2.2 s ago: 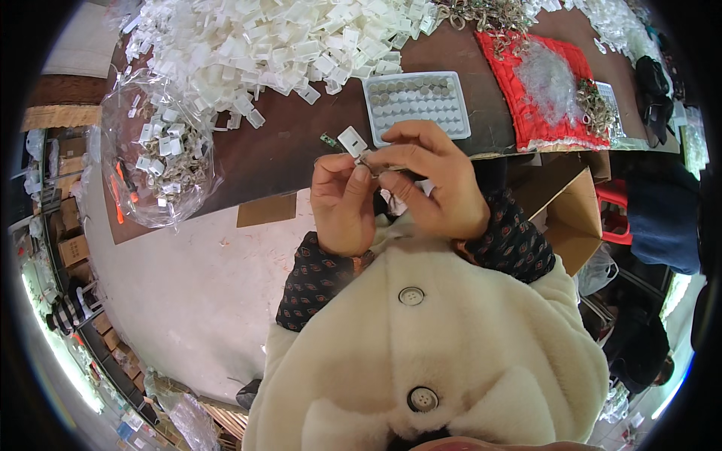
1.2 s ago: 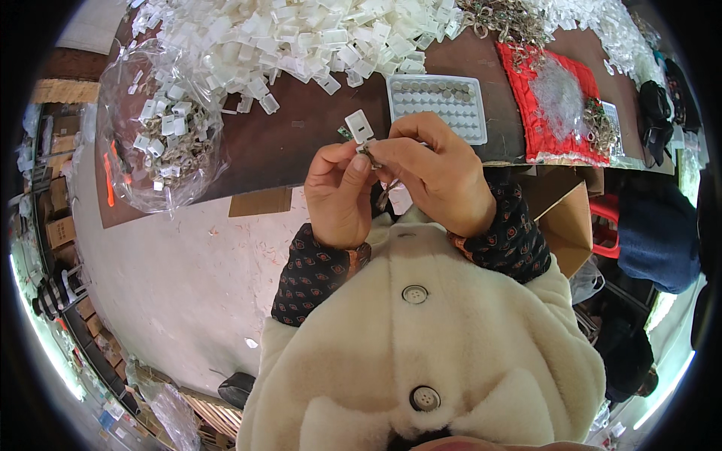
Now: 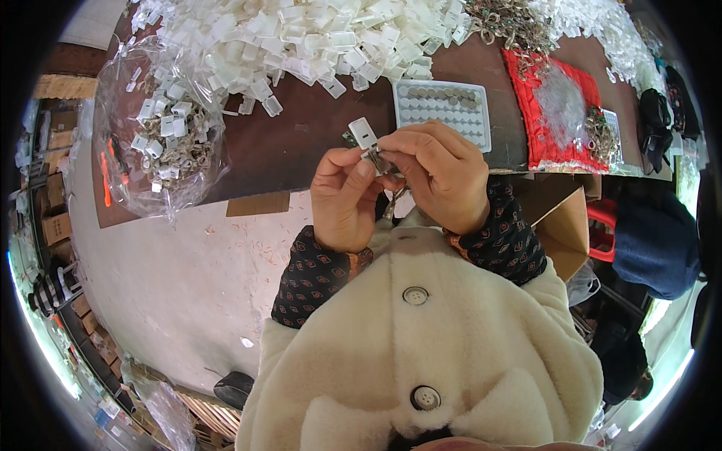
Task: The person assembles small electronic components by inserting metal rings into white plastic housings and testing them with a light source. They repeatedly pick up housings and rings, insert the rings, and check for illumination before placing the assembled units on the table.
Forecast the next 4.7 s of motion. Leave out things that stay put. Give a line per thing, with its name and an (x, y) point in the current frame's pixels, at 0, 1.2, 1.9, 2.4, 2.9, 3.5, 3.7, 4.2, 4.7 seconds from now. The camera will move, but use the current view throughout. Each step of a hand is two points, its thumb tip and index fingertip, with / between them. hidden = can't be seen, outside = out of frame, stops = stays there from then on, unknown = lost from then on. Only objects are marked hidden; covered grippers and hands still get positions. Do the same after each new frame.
white hinged plastic housing: (368, 143) (407, 183) (401, 181) (413, 179) (429, 181) (429, 186) (424, 189) (419, 190) (411, 190)
coiled LED wire with circuit board: (391, 201) (404, 225) (404, 222) (418, 220) (427, 220) (419, 220) (415, 225) (403, 226) (396, 223)
left hand: (359, 165)/(357, 152) (377, 184)/(396, 171) (375, 178)/(405, 176) (396, 175)/(410, 178) (411, 181)/(422, 181) (402, 178)/(418, 171) (401, 182)/(412, 171) (398, 185)/(411, 173) (398, 188)/(394, 174)
right hand: (397, 148)/(391, 140) (420, 195)/(414, 182) (418, 193)/(415, 186) (517, 154)/(519, 144) (529, 127)/(535, 126) (458, 188)/(443, 171) (453, 190)/(445, 179) (446, 200)/(432, 190) (438, 191)/(436, 182)

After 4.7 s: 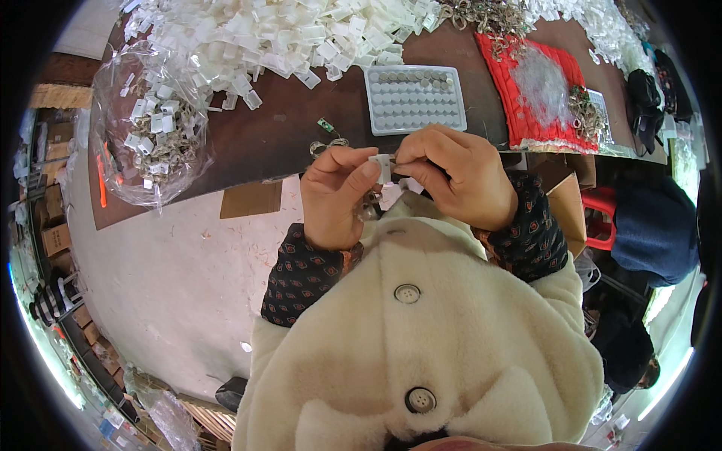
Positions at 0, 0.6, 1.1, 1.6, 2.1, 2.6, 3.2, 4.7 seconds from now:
white hinged plastic housing: (382, 168) (340, 160) (326, 165) (286, 190) hidden hidden (323, 180) hidden
white hinged plastic housing: hidden hidden (347, 135) (294, 165) (305, 155) (322, 158) (333, 156) (350, 140)
coiled LED wire with circuit board: (371, 202) (347, 199) hidden hidden hidden hidden hidden hidden
coiled LED wire with circuit board: (328, 142) (328, 142) (328, 142) (328, 142) (323, 161) (374, 172) (364, 176) (379, 193)
left hand: (371, 167)/(366, 154) (329, 149)/(345, 138) (315, 144)/(338, 132) (294, 184)/(294, 163) (306, 177)/(305, 158) (318, 177)/(322, 153) (345, 175)/(329, 156) (343, 160)/(337, 149)
right hand: (410, 167)/(405, 156) (384, 43)/(400, 31) (384, 107)/(356, 104) (335, 123)/(340, 111) (327, 142)/(324, 127) (373, 146)/(363, 127) (373, 164)/(360, 152) (392, 160)/(387, 144)

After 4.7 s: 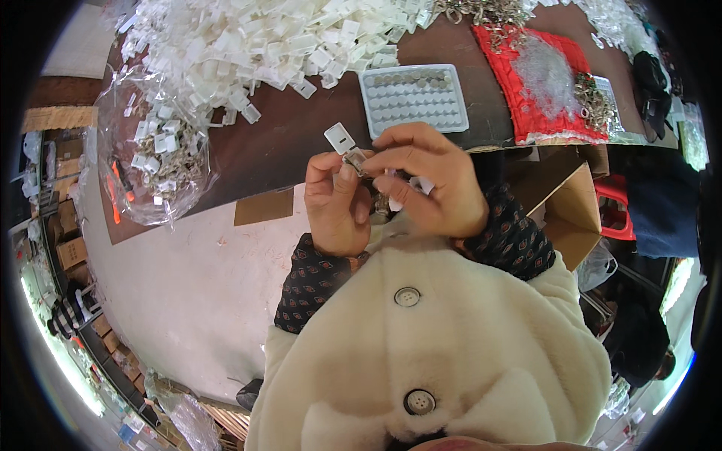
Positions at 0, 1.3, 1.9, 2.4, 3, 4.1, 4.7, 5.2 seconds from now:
white hinged plastic housing: (347, 149) (380, 134) (376, 134) (372, 144) (379, 158) (400, 167) stops
coiled LED wire with circuit board: (380, 201) (392, 196) (395, 188) (388, 201) (393, 207) (395, 209) (397, 208) (401, 210)
left hand: (342, 170)/(337, 159) (363, 152)/(369, 140) (362, 147)/(368, 137) (359, 163)/(360, 151) (358, 166)/(369, 158) (377, 155)/(401, 167) (382, 162)/(403, 164) (380, 171)/(384, 159)
right hand: (391, 167)/(384, 151) (401, 152)/(388, 140) (453, 89)/(451, 78) (391, 158)/(386, 145) (385, 152)/(379, 139) (520, 112)/(524, 101) (534, 105)/(535, 99) (455, 139)/(454, 130)

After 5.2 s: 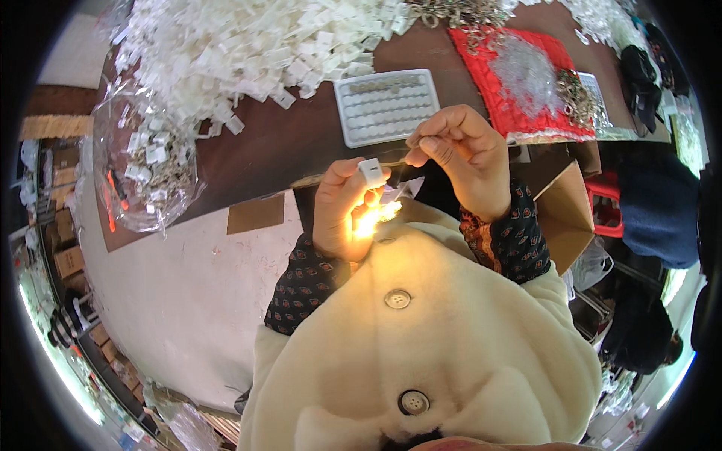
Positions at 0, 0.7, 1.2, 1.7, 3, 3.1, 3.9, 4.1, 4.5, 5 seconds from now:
white hinged plastic housing: (371, 173) (363, 177) (365, 179) (356, 179) (343, 169) (346, 170) hidden hidden hidden hidden
white hinged plastic housing: hidden hidden hidden hidden (367, 120) (364, 131) (384, 162) (372, 159) (364, 159) (361, 160)
coiled LED wire with circuit board: (377, 214) (368, 219) (363, 217) (356, 218) (367, 198) (369, 199) hidden hidden hidden hidden
left hand: (354, 177)/(359, 165) (347, 181)/(348, 167) (356, 186)/(352, 168) (349, 183)/(345, 167) (322, 144)/(350, 142) (321, 142)/(356, 141) (365, 171)/(384, 156) (356, 167)/(378, 153) (350, 164)/(369, 150) (356, 174)/(361, 151)
right hand: (426, 141)/(425, 133) (396, 157)/(384, 153) (389, 186)/(373, 171) (385, 175)/(373, 162) (399, 89)/(394, 85) (398, 108)/(389, 101) (421, 134)/(416, 123) (484, 26)/(485, 12) (494, 10)/(493, 2) (458, 117)/(443, 97)

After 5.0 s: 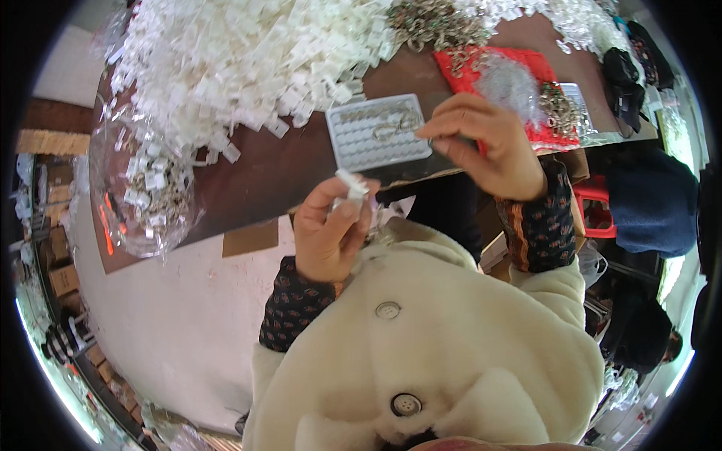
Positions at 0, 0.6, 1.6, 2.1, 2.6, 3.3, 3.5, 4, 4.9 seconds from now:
white hinged plastic housing: (353, 187) (330, 174) (317, 197) (315, 199) (304, 198) (308, 197) (308, 191) (325, 178) (334, 179)
coiled LED wire with circuit board: (395, 127) (352, 205) (353, 210) (352, 219) (342, 220) (340, 227) (347, 232) (360, 213) (361, 219)
left hand: (349, 201)/(354, 178) (330, 191)/(331, 171) (330, 201)/(314, 180) (328, 203)/(309, 186) (321, 212)/(292, 200) (311, 210)/(295, 201) (305, 207)/(295, 198) (316, 195)/(320, 180) (336, 199)/(329, 181)
right hand: (443, 142)/(429, 125) (359, 185)/(351, 161) (359, 186)/(352, 178) (351, 196)/(344, 183) (348, 208)/(333, 195) (342, 200)/(351, 188) (338, 207)/(347, 195) (412, 125)/(406, 110) (367, 195)/(349, 182)

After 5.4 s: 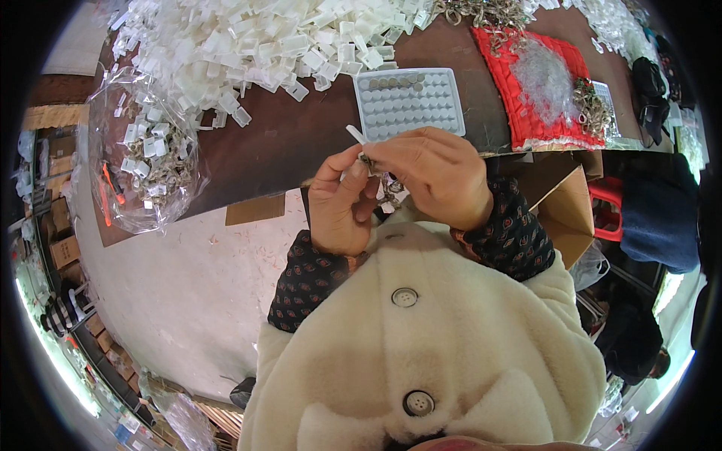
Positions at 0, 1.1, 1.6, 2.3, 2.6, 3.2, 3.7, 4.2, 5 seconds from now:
white hinged plastic housing: (362, 147) (358, 161) (374, 174) (363, 181) (356, 179) (391, 176) (391, 178) (402, 181) (384, 181)
coiled LED wire with circuit board: (389, 192) (381, 206) (402, 213) (392, 221) (391, 222) (412, 212) (412, 214) (417, 214) (405, 209)
left hand: (354, 166)/(358, 148) (348, 177)/(350, 161) (355, 187)/(365, 171) (344, 175)/(355, 160) (350, 182)/(361, 163) (372, 180)/(381, 164) (372, 183)/(380, 164) (381, 183)/(386, 163) (368, 185)/(367, 169)
right hand: (400, 152)/(388, 142) (384, 185)/(375, 158) (375, 154)/(369, 147) (380, 193)/(371, 186) (379, 193)/(370, 184) (523, 113)/(527, 107) (526, 115)/(526, 111) (469, 149)/(472, 143) (403, 173)/(401, 165)

